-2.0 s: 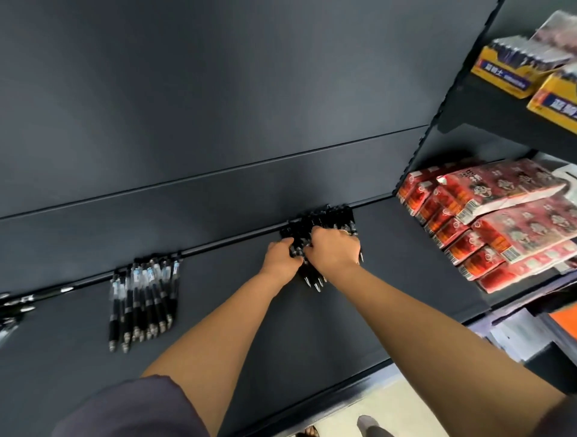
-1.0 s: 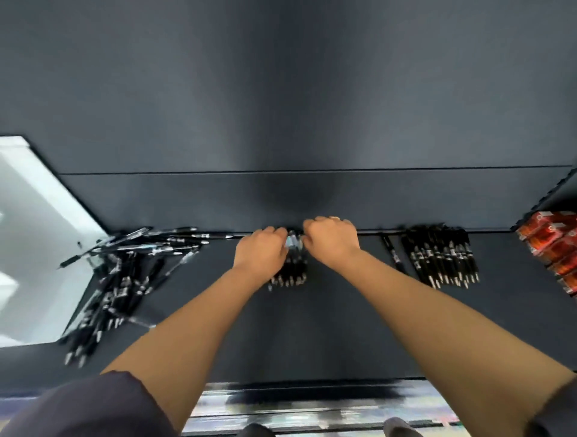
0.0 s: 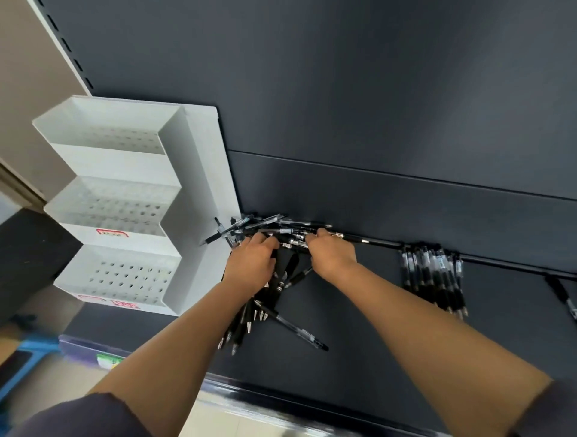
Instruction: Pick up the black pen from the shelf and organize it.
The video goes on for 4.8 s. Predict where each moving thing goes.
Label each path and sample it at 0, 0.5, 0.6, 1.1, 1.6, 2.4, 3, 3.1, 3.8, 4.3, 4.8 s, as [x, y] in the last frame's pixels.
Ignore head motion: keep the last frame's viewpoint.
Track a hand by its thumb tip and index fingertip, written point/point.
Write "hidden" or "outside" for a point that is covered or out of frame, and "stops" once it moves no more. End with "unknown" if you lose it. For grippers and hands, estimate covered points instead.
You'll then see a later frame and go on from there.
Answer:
bunch of black pens: hidden hidden hidden [300, 228] [255, 238] [298, 258] [410, 283] [432, 286] [561, 322] outside hidden
black pen: hidden [325, 239] [331, 239] [349, 254] [284, 236] [334, 263] [431, 282] [462, 283] outside hidden hidden
left hand: [272, 256]/[276, 242] [297, 266]/[286, 259] [297, 265]/[286, 256] [299, 230]/[293, 227] [257, 239]/[253, 237] [295, 235]/[302, 242] [416, 265]/[422, 265] [440, 269]/[448, 266] outside/[558, 288] outside/[572, 268] outside
right hand: [321, 255]/[313, 242] [343, 240]/[332, 238] [348, 240]/[337, 235] [342, 240]/[341, 211] [302, 250]/[287, 228] [321, 266]/[326, 261] [427, 266]/[421, 283] [458, 265]/[459, 288] outside outside outside

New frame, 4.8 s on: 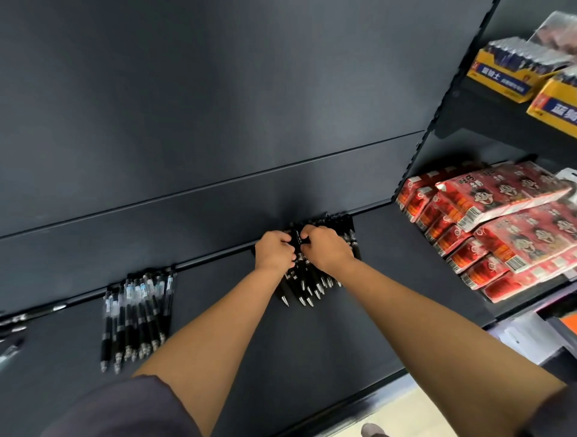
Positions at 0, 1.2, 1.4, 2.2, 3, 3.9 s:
pile of black pens: [320, 254] [319, 253] [320, 253] [319, 254] [331, 245] [331, 245]
left hand: [280, 245]/[286, 236] [292, 277]/[273, 239] [282, 277]/[268, 238] [295, 262]/[283, 244] [66, 303]/[69, 302] outside
right hand: [305, 244]/[301, 233] [310, 257]/[293, 245] [308, 255]/[297, 245] [312, 251]/[302, 242] [87, 292]/[106, 282] outside

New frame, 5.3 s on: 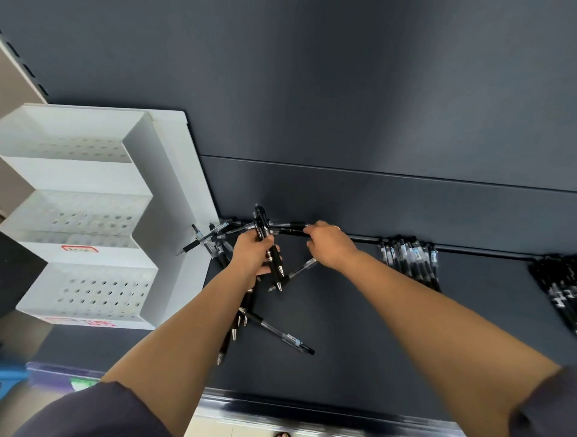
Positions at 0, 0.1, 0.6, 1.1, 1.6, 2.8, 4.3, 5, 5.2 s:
pile of black pens: [558, 288] [558, 288] [558, 288] [558, 288] [558, 288] [558, 288] [530, 292] [521, 290] [521, 290]
bunch of black pens: [270, 248] [268, 248] [265, 244] [291, 249] [310, 265] [362, 276] [571, 289] hidden hidden
clear pen with black grip: [298, 227] [293, 226] [287, 233] [314, 237] [350, 251] [437, 274] hidden hidden hidden
left hand: [271, 235]/[273, 236] [270, 237]/[271, 238] [267, 233]/[268, 235] [294, 240]/[295, 240] [317, 252]/[318, 255] [371, 278]/[367, 278] outside [550, 280]/[534, 257] [550, 291]/[528, 265]
right hand: [311, 240]/[306, 232] [311, 242]/[304, 227] [309, 244]/[302, 232] [321, 248]/[326, 258] [351, 278]/[367, 285] [426, 292]/[433, 294] outside outside outside

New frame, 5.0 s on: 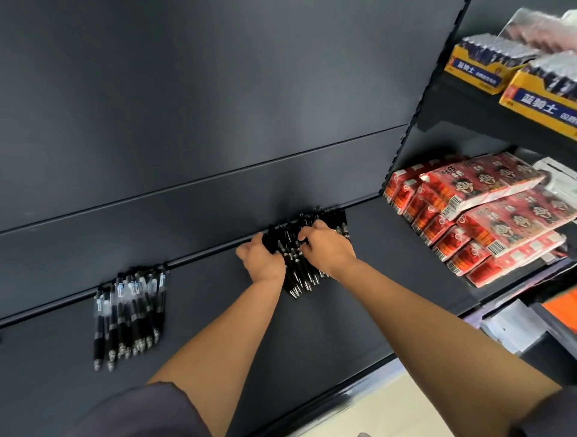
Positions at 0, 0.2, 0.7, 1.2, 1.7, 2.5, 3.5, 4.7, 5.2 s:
pile of black pens: [305, 250] [305, 251] [315, 245] [320, 238] [320, 238] [320, 238] [320, 238] [320, 238] [304, 250]
bunch of black pens: hidden hidden hidden hidden hidden outside outside [167, 304] [313, 240]
black pen: hidden hidden hidden hidden hidden outside outside [121, 299] [276, 263]
left hand: [272, 252]/[261, 233] [276, 261]/[261, 241] [246, 263]/[251, 255] [15, 351]/[18, 350] outside outside outside [131, 304]/[133, 296] [277, 267]/[275, 234]
right hand: [304, 243]/[300, 235] [305, 243]/[301, 236] [274, 247]/[273, 237] [44, 325]/[59, 313] outside outside outside [146, 302]/[141, 305] [316, 254]/[320, 250]

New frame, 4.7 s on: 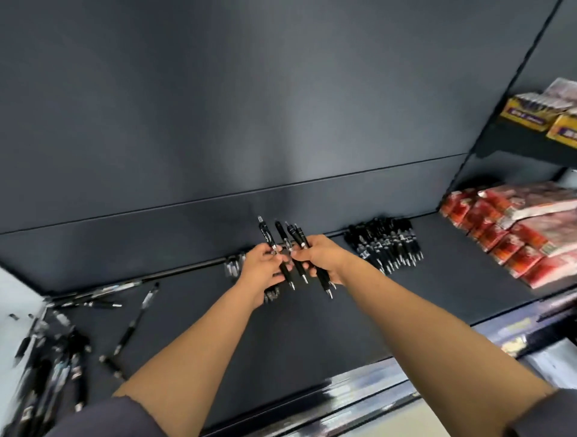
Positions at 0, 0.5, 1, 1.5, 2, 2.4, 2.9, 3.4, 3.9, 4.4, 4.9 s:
pile of black pens: [386, 243] [374, 251] [375, 254] [378, 255] [374, 252] [374, 249] [390, 243] stops
clear pen with black grip: [114, 368] [114, 368] [114, 368] [114, 368] [114, 368] [114, 368] [114, 368] [126, 378] [139, 388] [142, 341] [26, 333]
clear pen with black grip: [136, 320] [136, 320] [136, 320] [136, 320] [136, 320] [136, 320] [136, 320] [136, 320] [137, 324] [172, 300] [93, 306]
bunch of black pens: [308, 258] [395, 234] hidden hidden hidden hidden hidden hidden hidden hidden hidden
black pen: [275, 252] [370, 247] hidden hidden hidden hidden hidden hidden hidden hidden hidden
left hand: [280, 257]/[283, 251] [372, 249]/[369, 226] [377, 247]/[372, 234] [375, 244]/[365, 227] [377, 242]/[358, 228] [379, 243]/[368, 231] [322, 260]/[317, 255] [172, 314]/[170, 308] [103, 370]/[127, 341] [120, 345]/[126, 338] [29, 341]/[32, 329]
right hand: [292, 256]/[293, 255] [399, 245]/[400, 244] [405, 228]/[406, 224] [411, 238]/[410, 230] [409, 238]/[407, 224] [408, 235]/[405, 222] [339, 245]/[334, 236] [205, 291]/[203, 283] [137, 321]/[130, 313] [168, 298]/[159, 293] [98, 312]/[98, 313]

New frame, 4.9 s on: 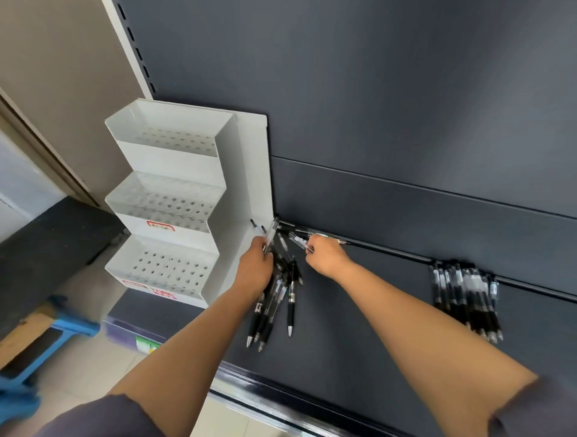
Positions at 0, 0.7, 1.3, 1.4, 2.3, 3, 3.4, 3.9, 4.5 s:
pile of clear pens: [466, 297] [466, 297] [466, 297] [466, 297] [466, 297] [466, 297] [471, 301] [472, 301] [479, 304]
clear pen with black grip: [267, 245] [261, 242] [298, 248] [302, 250] [311, 268] [424, 277] hidden hidden hidden
clear pen with black grip: [305, 245] [290, 228] [359, 250] [358, 255] [346, 261] [475, 275] hidden hidden hidden
left hand: [266, 252]/[268, 242] [259, 254]/[262, 249] [286, 259]/[289, 245] [285, 260]/[289, 245] [300, 268]/[299, 251] [409, 284]/[413, 267] [451, 295]/[448, 274] [443, 297]/[439, 264] [441, 302]/[440, 283]
right hand: [311, 253]/[310, 254] [305, 233]/[302, 229] [361, 257]/[361, 262] [361, 262]/[361, 267] [350, 268]/[349, 273] [480, 286]/[476, 278] [498, 304]/[493, 296] [487, 302]/[482, 298] [503, 311]/[501, 300]

